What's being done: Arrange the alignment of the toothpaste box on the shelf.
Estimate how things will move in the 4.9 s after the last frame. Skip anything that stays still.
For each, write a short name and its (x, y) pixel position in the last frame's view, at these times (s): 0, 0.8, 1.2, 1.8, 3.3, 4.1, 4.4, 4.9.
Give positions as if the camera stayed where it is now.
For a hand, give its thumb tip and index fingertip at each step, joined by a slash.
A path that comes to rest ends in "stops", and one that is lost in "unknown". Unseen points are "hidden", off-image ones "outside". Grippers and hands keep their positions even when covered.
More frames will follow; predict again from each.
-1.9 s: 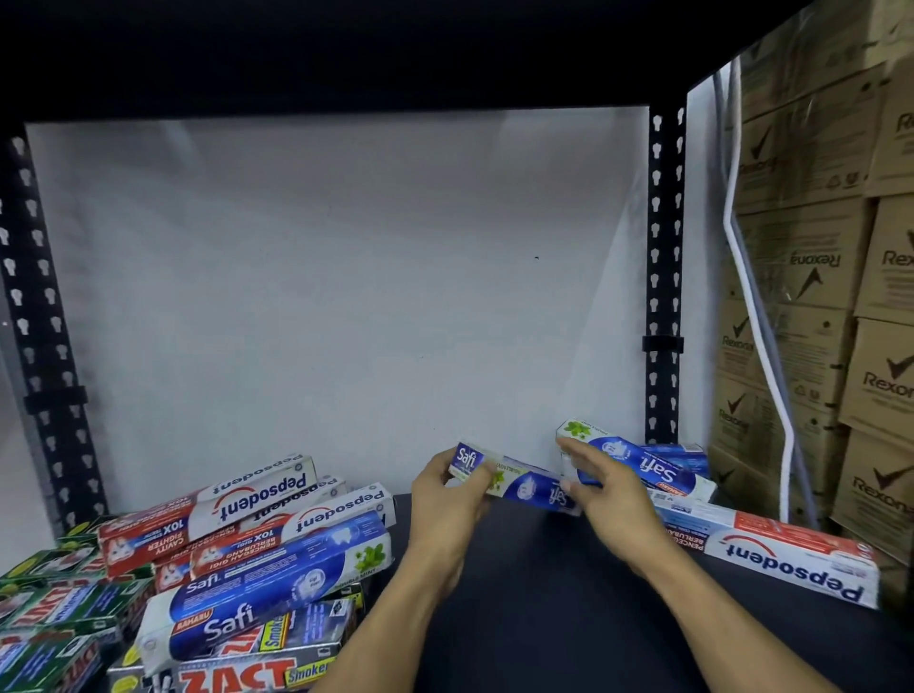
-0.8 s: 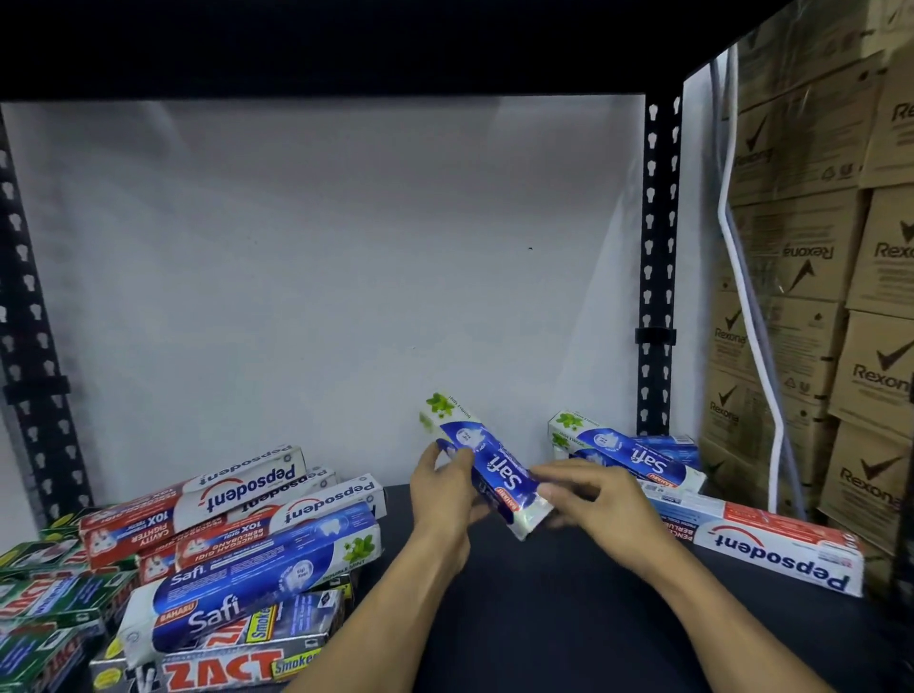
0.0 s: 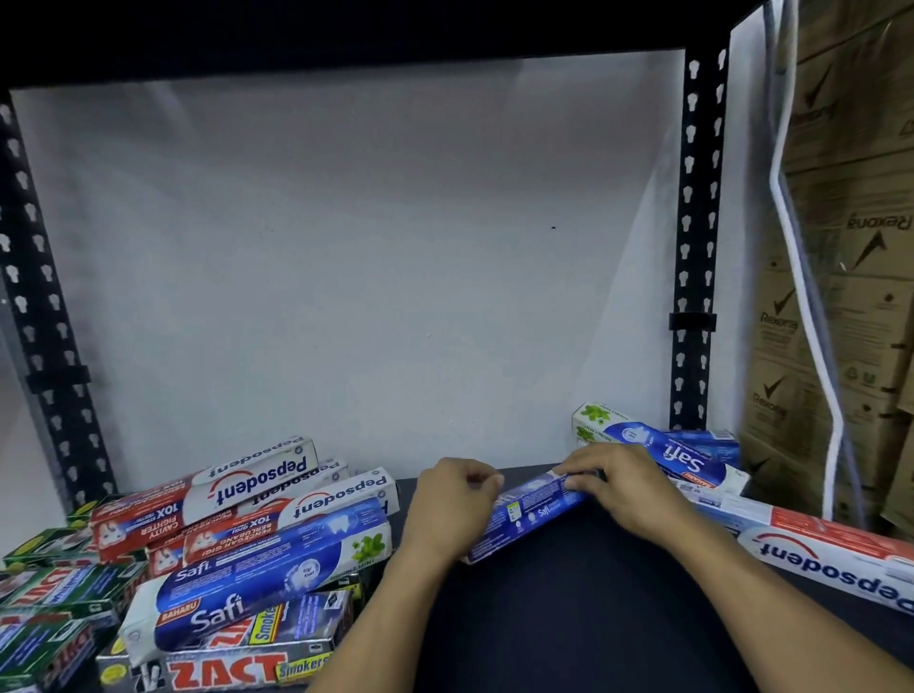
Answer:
blue Safi toothpaste box: (526, 512) (494, 473) (488, 473) (497, 474) (478, 475) stops
blue Safi toothpaste box: (258, 583) (258, 583) (258, 583) (258, 583) (271, 446) (344, 474) (398, 514) (501, 509)
left hand: (499, 476)/(499, 476) (439, 493)/(438, 484) (436, 489)/(425, 482) (449, 504)/(424, 454) (256, 399)/(253, 352) (347, 486)/(343, 431) (379, 509)/(423, 482) (448, 529)/(442, 494)
right hand: (567, 479)/(553, 465) (556, 474)/(542, 461) (542, 473)/(533, 458) (539, 474)/(529, 446) (337, 462)/(342, 400) (382, 541)/(376, 495) (490, 511)/(486, 418) (558, 533)/(551, 472)

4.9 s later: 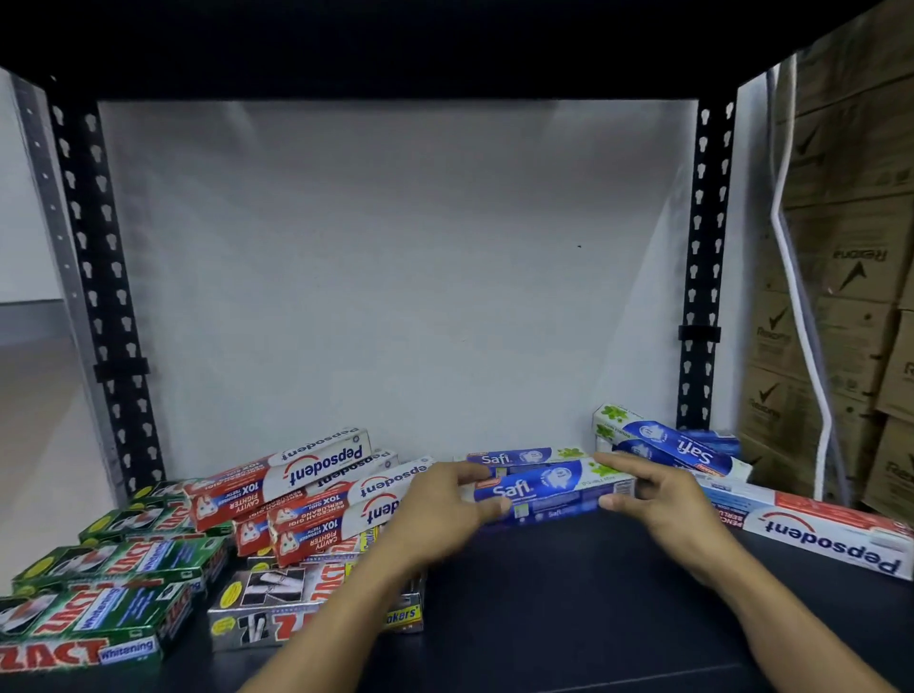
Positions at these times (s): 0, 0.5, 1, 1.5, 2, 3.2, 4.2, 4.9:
blue Safi toothpaste box: (548, 490) (562, 503) (552, 498) (558, 491) (562, 484) (561, 488) (509, 520) (509, 520)
blue Safi toothpaste box: (671, 444) (671, 444) (671, 444) (671, 444) (671, 444) (671, 444) (665, 440) (597, 424)
left hand: (506, 505)/(494, 478) (469, 510)/(473, 504) (466, 504)/(465, 487) (468, 497)/(464, 490) (478, 495)/(465, 477) (449, 478)/(463, 454) (514, 494)/(544, 465) (571, 477)/(547, 441)
right hand: (598, 511)/(590, 458) (606, 517)/(604, 473) (588, 504)/(587, 467) (585, 504)/(583, 467) (586, 449)/(587, 440) (540, 465)/(537, 438) (665, 462)/(674, 426) (608, 455)/(611, 417)

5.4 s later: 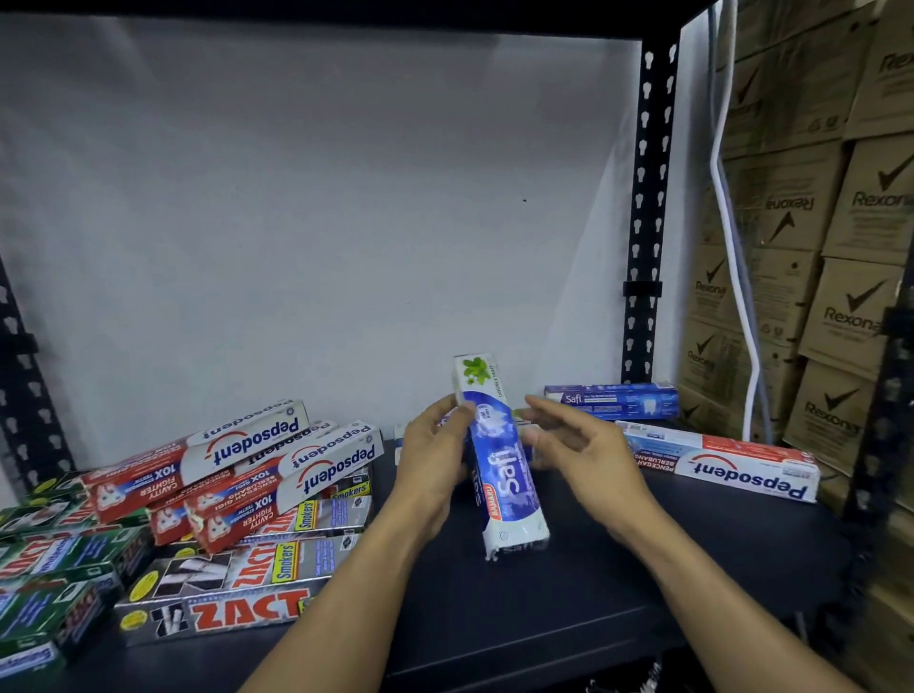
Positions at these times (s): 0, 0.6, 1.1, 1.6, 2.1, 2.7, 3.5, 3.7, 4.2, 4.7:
blue Safi toothpaste box: (498, 454) (532, 468) (522, 448) (512, 468) (505, 487) stops
left hand: (471, 409)/(486, 405) (516, 429)/(527, 438) (481, 499)/(466, 438) (455, 506)/(437, 465) (430, 520)/(427, 481) (411, 522)/(428, 484) (414, 534)/(417, 481) (419, 515)/(418, 447) (274, 536)/(281, 518) (212, 525)/(182, 484)
right hand: (528, 433)/(526, 398) (582, 415)/(581, 387) (579, 424)/(594, 399) (563, 484)/(581, 423) (548, 501)/(572, 438) (536, 498)/(560, 445) (534, 501)/(552, 442) (528, 482)/(540, 434) (362, 517)/(356, 483) (353, 455)/(344, 414)

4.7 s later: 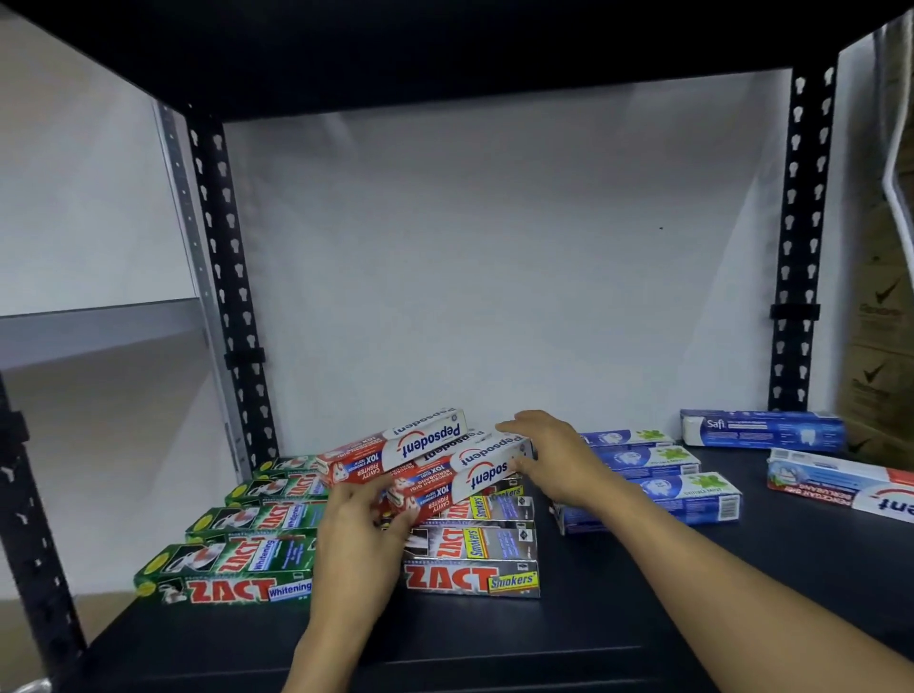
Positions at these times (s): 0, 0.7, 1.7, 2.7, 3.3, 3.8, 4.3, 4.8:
blue Safi toothpaste box: (761, 430) (761, 430) (750, 426) (745, 396) (667, 391) (677, 421) (681, 442) (701, 403)
left hand: (416, 504)/(390, 469) (442, 478)/(428, 449) (713, 432)/(704, 404) (687, 384)/(707, 367) (664, 377)/(589, 361) (662, 379)/(666, 376) (684, 397)/(685, 403) (660, 392)/(639, 386)
right hand: (513, 459)/(502, 422) (551, 440)/(542, 412) (782, 422)/(780, 389) (783, 411)/(781, 376) (701, 430)/(705, 394) (730, 395)/(728, 360) (712, 394)/(702, 363) (752, 391)/(765, 380)

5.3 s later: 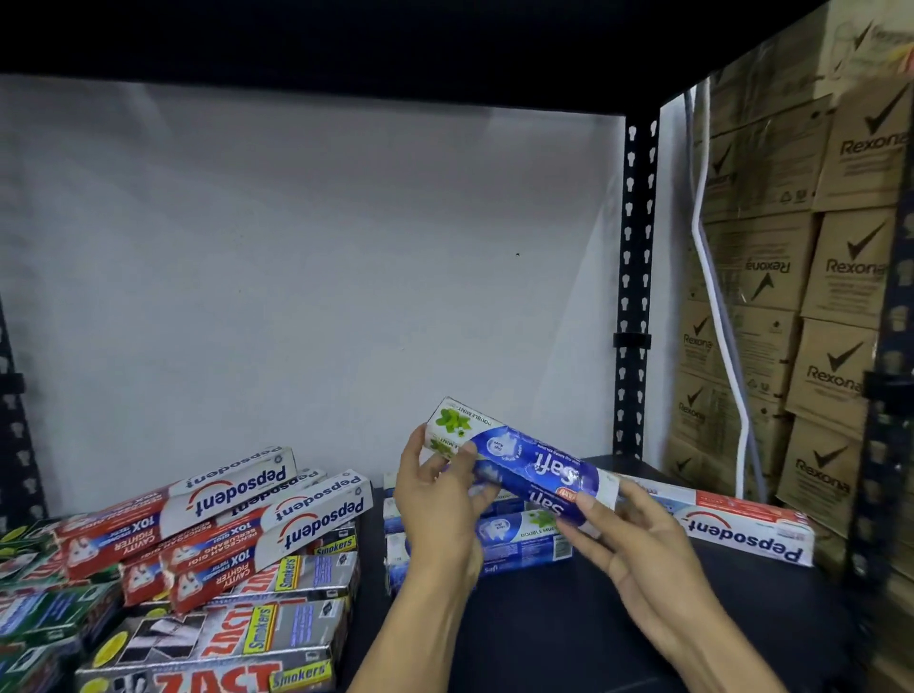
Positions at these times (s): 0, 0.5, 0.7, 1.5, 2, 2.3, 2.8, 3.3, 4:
blue Safi toothpaste box: (521, 466) (493, 561) (498, 610) (562, 639) (509, 612) (519, 617) (504, 592) stops
left hand: (471, 449)/(431, 426) (466, 556)/(384, 495) (463, 585)/(420, 501) outside/(523, 629) outside/(433, 637) (432, 673)/(457, 621) (434, 626)/(441, 572) (426, 634)/(433, 580) (468, 626)/(414, 531)
right hand: (584, 503)/(583, 480) (553, 606)/(547, 553) (568, 640)/(549, 581) (621, 556)/(617, 523) (605, 602)/(611, 546) (601, 641)/(581, 584) (583, 614)/(568, 567) (577, 604)/(564, 566) (556, 535)/(546, 514)

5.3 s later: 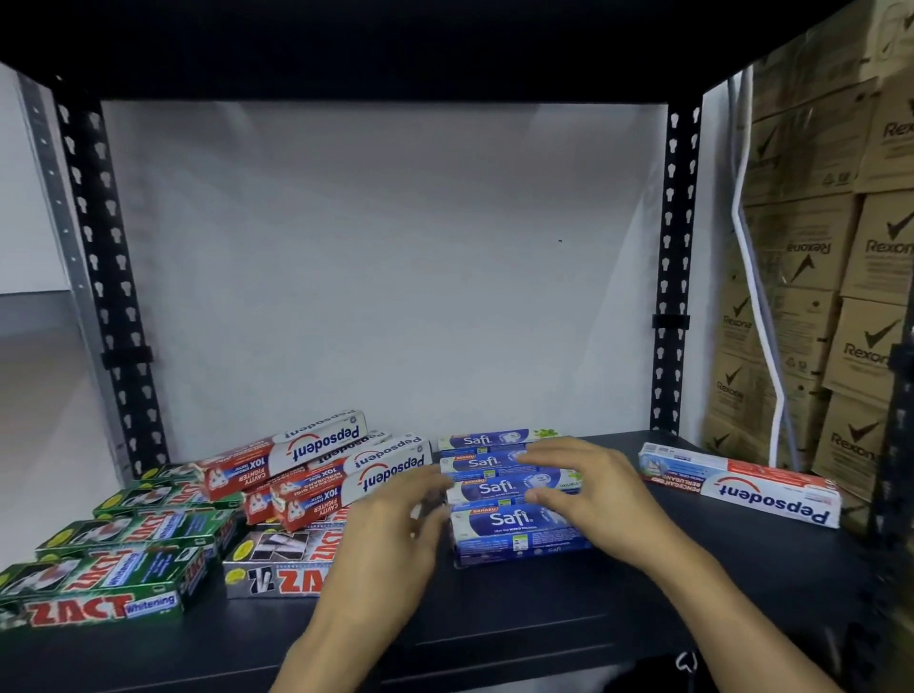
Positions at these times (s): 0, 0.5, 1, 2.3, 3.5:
red and white Pepsodent toothpaste box: (738, 483) (738, 483) (738, 483) (623, 413) (627, 440)
left hand: (442, 516)/(462, 481) (274, 468)/(281, 433) (319, 446)/(320, 417) (616, 423)/(595, 401) (604, 445)/(606, 409)
right hand: (528, 495)/(518, 456) (408, 460)/(392, 431) (457, 459)/(442, 433) (619, 401)/(622, 388) (671, 441)/(668, 417)

